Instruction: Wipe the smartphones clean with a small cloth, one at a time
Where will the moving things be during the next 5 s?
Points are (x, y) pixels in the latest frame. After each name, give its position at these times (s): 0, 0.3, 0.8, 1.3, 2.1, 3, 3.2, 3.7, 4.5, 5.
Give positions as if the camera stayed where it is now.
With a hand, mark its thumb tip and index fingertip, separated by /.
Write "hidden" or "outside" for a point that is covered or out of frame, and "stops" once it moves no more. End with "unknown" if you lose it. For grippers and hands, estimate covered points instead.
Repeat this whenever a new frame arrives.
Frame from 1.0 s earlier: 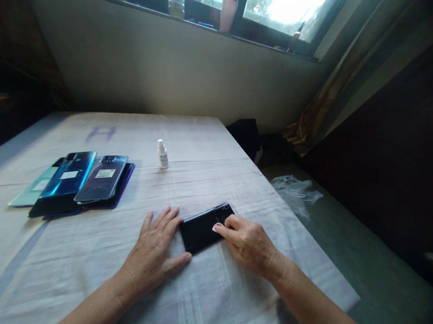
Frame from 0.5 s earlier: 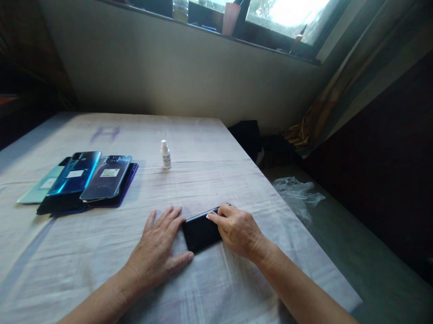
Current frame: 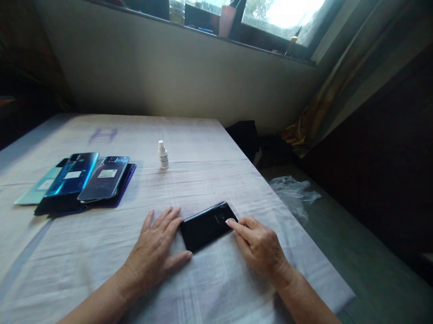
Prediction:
black smartphone: (208, 226) (210, 221) (209, 214) (205, 212) (209, 209) (205, 203) (206, 202) (204, 223) stops
small white cloth: (229, 221) (229, 217) (207, 218) (229, 197) (189, 222) (227, 186) (230, 187) (237, 193) (222, 208) (220, 208)
left hand: (187, 249)/(184, 222) (196, 245)/(187, 221) (192, 234)/(188, 221) (190, 230)/(187, 223) (188, 226)/(187, 221) (184, 212)/(188, 208) (183, 213)/(188, 209) (181, 246)/(187, 239) (179, 240)/(174, 215) (178, 243)/(173, 216)
right hand: (239, 231)/(225, 222) (238, 225)/(226, 215) (215, 228)/(202, 218) (236, 205)/(228, 195) (195, 231)/(184, 224) (233, 192)/(225, 182) (235, 194)/(227, 186) (244, 201)/(234, 194) (232, 212)/(219, 208) (230, 211)/(217, 208)

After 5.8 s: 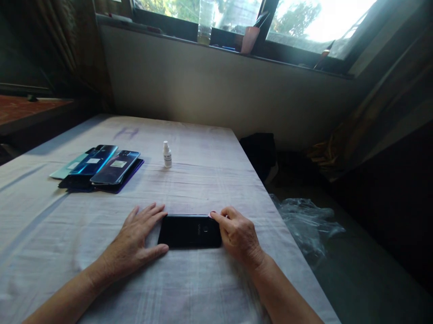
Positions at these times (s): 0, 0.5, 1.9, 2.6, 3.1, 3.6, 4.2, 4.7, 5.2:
black smartphone: (191, 231) (191, 234) (190, 232) (191, 233) (192, 233) (191, 233) (191, 234) (200, 237) (201, 239)
small white cloth: (212, 213) (213, 221) (220, 236) (217, 244) (206, 225) (199, 223) (195, 221) (212, 216) (193, 222)
left hand: (163, 242)/(167, 213) (164, 247)/(169, 214) (165, 244)/(170, 213) (161, 247)/(172, 214) (162, 246)/(173, 215) (164, 249)/(173, 217) (163, 248)/(173, 217) (169, 254)/(178, 222) (170, 252)/(175, 228)
right hand: (222, 220)/(209, 213) (221, 225)/(209, 221) (232, 245)/(216, 239) (224, 249)/(212, 246) (214, 231)/(202, 229) (205, 226)/(196, 227) (202, 226)/(192, 224) (220, 224)/(208, 216) (198, 229)/(190, 223)

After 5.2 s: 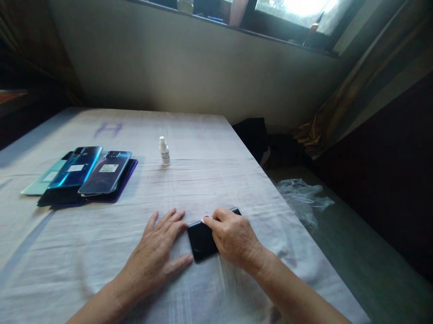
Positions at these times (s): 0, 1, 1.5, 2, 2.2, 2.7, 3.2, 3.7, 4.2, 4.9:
black smartphone: (215, 235) (218, 233) (218, 233) (219, 233) (219, 232) (220, 232) (223, 228) (224, 227) (225, 230) (225, 215)
small white cloth: (205, 220) (192, 235) (203, 257) (225, 241) (215, 249) (243, 232) (223, 238) (217, 240) (250, 214) (233, 202)
left hand: (186, 253)/(187, 228) (182, 248)/(188, 230) (184, 254)/(188, 228) (193, 256)/(191, 226) (192, 253)/(191, 222) (192, 251)/(196, 224) (201, 249)/(198, 227) (200, 250)/(197, 227) (199, 248)/(198, 231) (206, 215)/(208, 211)
right hand: (211, 226)/(202, 221) (197, 241)/(192, 240) (208, 256)/(202, 259) (234, 243)/(221, 242) (222, 251)/(214, 251) (256, 238)/(238, 233) (232, 246)/(218, 239) (227, 245)/(216, 240) (260, 223)/(247, 211) (244, 217)/(230, 201)

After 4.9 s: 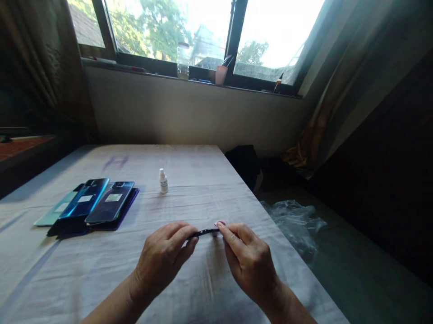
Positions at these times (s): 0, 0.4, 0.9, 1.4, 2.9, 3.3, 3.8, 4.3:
black smartphone: (205, 231) (208, 229) (205, 235) (210, 230) (232, 204) (230, 200) stops
small white cloth: (219, 224) (214, 221) (213, 224) (231, 213) (256, 216) (249, 219) (244, 225) (244, 226)
left hand: (195, 236)/(198, 233) (209, 232)/(210, 227) (200, 246)/(207, 241) (198, 240)/(203, 242) (238, 195)/(234, 188) (227, 213)/(227, 203) (169, 215)/(168, 213) (125, 207)/(110, 201)
right hand: (228, 237)/(216, 222) (224, 237)/(212, 221) (223, 236)/(208, 224) (240, 226)/(227, 213) (263, 225)/(253, 217) (257, 227)/(247, 219) (253, 233)/(243, 226) (252, 235)/(242, 228)

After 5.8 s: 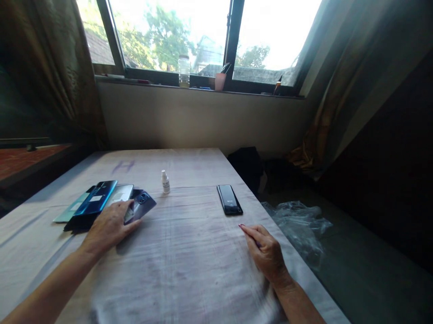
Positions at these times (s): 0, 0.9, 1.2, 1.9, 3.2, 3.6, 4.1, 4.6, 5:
small white cloth: (240, 226) (223, 206) (211, 198) (214, 204) (207, 208) (210, 218) (207, 221) (216, 226) (212, 227)
gray-purple smartphone with sticker: (134, 210) (172, 221) (179, 220) (174, 217) (179, 224) (187, 233) (186, 235) (189, 244) (189, 248)
left hand: (142, 219)/(137, 204) (171, 204)/(184, 213) (176, 203)/(193, 215) (174, 203)/(188, 208) (191, 231)/(189, 217) (192, 247)/(195, 223) (181, 249)/(182, 225) (180, 264)/(183, 233) (162, 273)/(167, 240)
right hand: (248, 233)/(238, 226) (231, 213)/(220, 207) (217, 203)/(209, 199) (220, 209)/(212, 204) (215, 214)/(205, 207) (217, 224)/(207, 218) (214, 228)/(203, 223) (223, 233)/(211, 227) (218, 232)/(208, 227)

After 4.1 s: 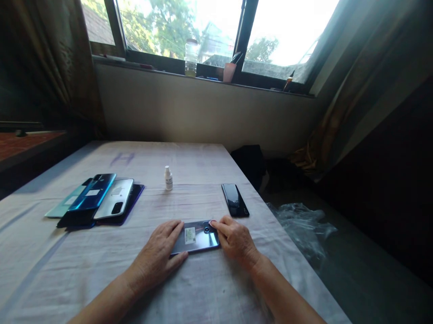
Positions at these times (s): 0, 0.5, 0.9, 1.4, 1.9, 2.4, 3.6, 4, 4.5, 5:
small white cloth: (212, 222) (223, 229) (217, 228) (205, 232) (192, 236) (179, 242) (172, 261) (173, 258) (219, 227) (225, 240)
gray-purple smartphone with sticker: (191, 238) (196, 250) (196, 254) stops
left hand: (184, 251)/(186, 225) (184, 267)/(188, 234) (164, 275)/(169, 240) (168, 278)/(171, 242) (170, 278)/(172, 241) (166, 281)/(172, 243) (166, 279)/(170, 244) (166, 284)/(173, 240) (170, 279)/(173, 240) (170, 277)/(174, 240)
right hand: (219, 230)/(208, 223) (231, 237)/(218, 230) (224, 234)/(213, 229) (211, 239)/(203, 234) (195, 245)/(188, 237) (181, 247)/(176, 244) (176, 268)/(168, 265) (180, 261)/(171, 259) (229, 231)/(218, 227) (234, 245)/(221, 239)

